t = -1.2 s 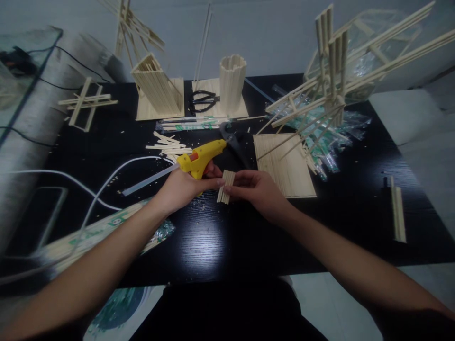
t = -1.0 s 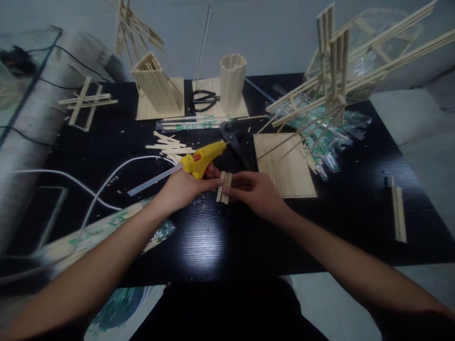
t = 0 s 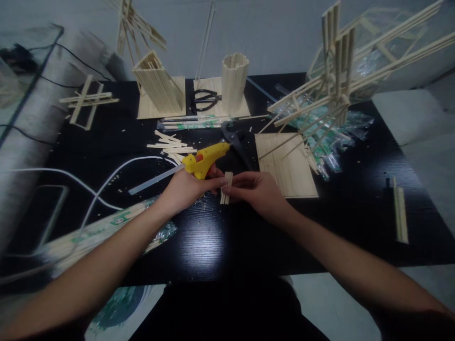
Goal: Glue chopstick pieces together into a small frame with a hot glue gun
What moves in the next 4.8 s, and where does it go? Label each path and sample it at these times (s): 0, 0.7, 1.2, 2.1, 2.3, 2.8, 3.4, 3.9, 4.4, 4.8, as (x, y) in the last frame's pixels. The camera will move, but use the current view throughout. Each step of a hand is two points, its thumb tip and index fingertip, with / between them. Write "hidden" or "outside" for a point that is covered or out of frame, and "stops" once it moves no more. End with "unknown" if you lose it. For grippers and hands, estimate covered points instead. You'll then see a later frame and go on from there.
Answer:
yellow hot glue gun: (205, 159) (204, 157) (206, 160) (200, 156) (197, 158) (178, 163) (202, 174) (199, 173) (205, 180) (189, 169)
pair of short chopstick pieces: (227, 188) (227, 189) (229, 194) (231, 201) (229, 200) stops
short chopstick piece: (224, 188) (223, 190) (222, 191) (215, 183) stops
left hand: (227, 183)/(214, 176) (228, 182)/(213, 174) (226, 177)/(217, 177) (211, 169)/(204, 168) (209, 166)/(202, 168) (194, 168)/(190, 168) (213, 188)/(197, 179) (213, 192)/(195, 179) (214, 198)/(200, 183) (204, 181)/(193, 175)
right hand: (222, 193)/(226, 186) (222, 197)/(225, 189) (223, 198)/(229, 183) (231, 203)/(225, 189) (230, 202)/(228, 194) (231, 197)/(227, 194) (237, 199)/(232, 201) (239, 199)/(229, 202) (240, 199)/(231, 203) (241, 199)/(230, 196)

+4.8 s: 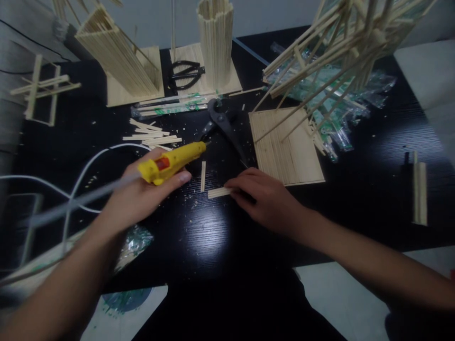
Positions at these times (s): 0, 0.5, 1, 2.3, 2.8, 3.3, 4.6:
yellow hot glue gun: (171, 163) (164, 184) (170, 190) (191, 195) (196, 195) (196, 196) (204, 196)
pair of short chopstick pieces: (220, 192) (220, 192) (221, 191) (226, 191) (226, 192) (227, 191) (232, 191)
left hand: (189, 176)/(178, 169) (171, 194)/(165, 192) (178, 200)/(164, 204) (199, 204)/(178, 208) (202, 203)/(180, 207) (203, 204)/(185, 208) (208, 204)/(190, 206)
right hand: (235, 192)/(223, 190) (237, 190)/(224, 188) (236, 191)/(225, 187) (235, 192)/(226, 186) (235, 191)/(226, 185) (239, 191)/(228, 179) (239, 191)/(228, 173)

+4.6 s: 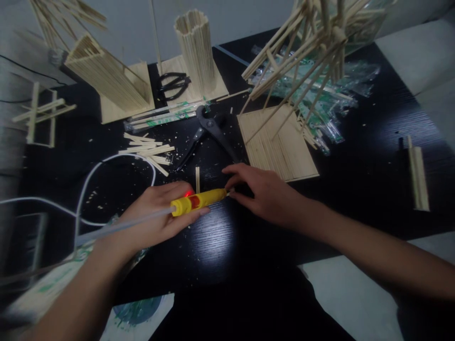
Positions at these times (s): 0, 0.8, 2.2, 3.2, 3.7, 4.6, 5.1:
yellow hot glue gun: (198, 201) (195, 200) (168, 199) (185, 187) (192, 182) stops
pair of short chopstick pieces: (227, 193) (226, 192) (216, 195) stops
left hand: (203, 209)/(186, 212) (202, 207)/(184, 213) (176, 208)/(161, 215) unknown
right hand: (234, 193)/(220, 176) (233, 194)/(221, 176) (233, 194)/(222, 179) (233, 193)/(222, 183) (230, 196)/(222, 200) (225, 197)/(222, 200) (224, 197)/(222, 200)

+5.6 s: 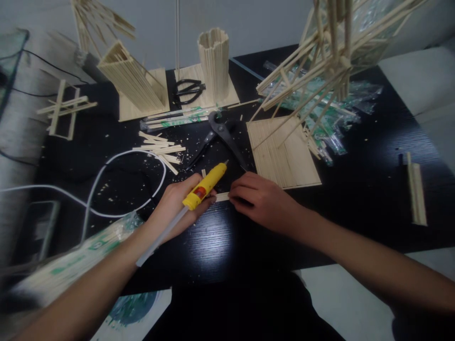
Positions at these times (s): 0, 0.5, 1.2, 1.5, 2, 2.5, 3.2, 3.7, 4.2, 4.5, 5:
yellow hot glue gun: (205, 186) (206, 185) (205, 183) (206, 183) (205, 183) (204, 182) (203, 182) (203, 182) (200, 180) (180, 170) (166, 164)
left hand: (214, 197)/(210, 194) (213, 196)/(208, 195) (213, 197)/(208, 194) (212, 196)/(206, 195) (213, 197)/(207, 195) (212, 197)/(206, 194) (211, 196)/(205, 194) (210, 196)/(206, 194) (211, 191)/(205, 190) (204, 177)/(193, 181) (191, 172)/(185, 176)
right hand: (231, 198)/(228, 200) (233, 197)/(227, 198) (230, 199)/(223, 196) (230, 197)/(224, 196) (229, 198)/(223, 201) (228, 200)/(223, 204) (229, 199)/(220, 199) stops

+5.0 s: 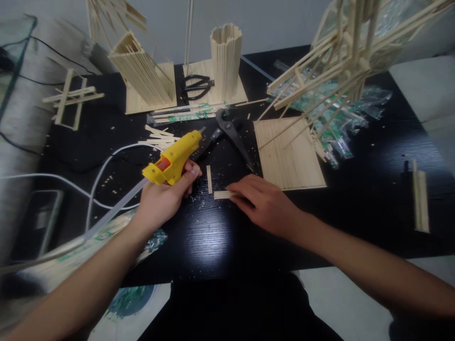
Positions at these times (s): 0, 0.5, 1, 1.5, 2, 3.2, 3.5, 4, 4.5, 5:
yellow hot glue gun: (173, 159) (178, 159) (176, 160) (199, 169) (205, 174) (186, 160) (156, 145) (151, 141) (192, 153) (210, 161)
pair of short chopstick pieces: (225, 194) (223, 195) (228, 189) (227, 194) (225, 191) (226, 188) (227, 185) stops
short chopstick piece: (209, 179) (209, 179) (209, 179) (211, 181) (217, 190) (217, 193) (217, 193) (217, 193) (217, 193) (223, 190)
short chopstick piece: hidden hidden hidden hidden hidden hidden (176, 161) (179, 164) (216, 186) (219, 191)
left hand: (198, 169)/(191, 172) (203, 170)/(193, 173) (201, 169)/(190, 174) (207, 185)/(195, 179) (214, 190)/(207, 177) (199, 170)/(192, 165) (177, 162)/(161, 152) (177, 158)/(159, 152) (212, 171)/(205, 171) (221, 177)/(211, 172)
right hand: (234, 196)/(226, 193) (234, 196)/(226, 196) (234, 195)/(228, 187) (233, 210)/(224, 204) (228, 206)/(224, 199) (229, 203)/(222, 199) (232, 200)/(224, 196) stops

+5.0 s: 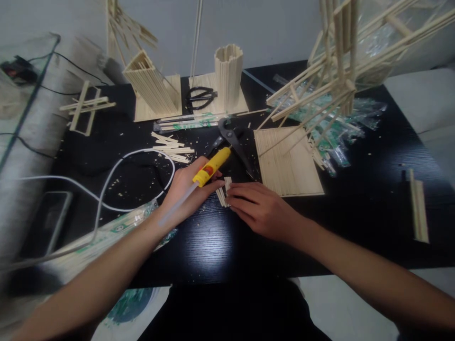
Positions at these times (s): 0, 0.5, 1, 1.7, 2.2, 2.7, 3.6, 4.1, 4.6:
yellow hot glue gun: (212, 167) (214, 174) (214, 172) (206, 170) (209, 170) (210, 169) (211, 169) (192, 156) (180, 165)
left hand: (222, 182)/(213, 177) (222, 187)/(213, 179) (221, 187)/(214, 179) (214, 191)/(208, 179) (217, 190)/(211, 179) (215, 187)/(212, 180) (214, 188)/(213, 181) (206, 167)/(202, 164) (187, 172)/(185, 179)
right hand: (235, 205)/(225, 203) (234, 205)/(223, 205) (234, 206)/(225, 205) (235, 207)/(223, 203) (227, 208)/(222, 204) stops

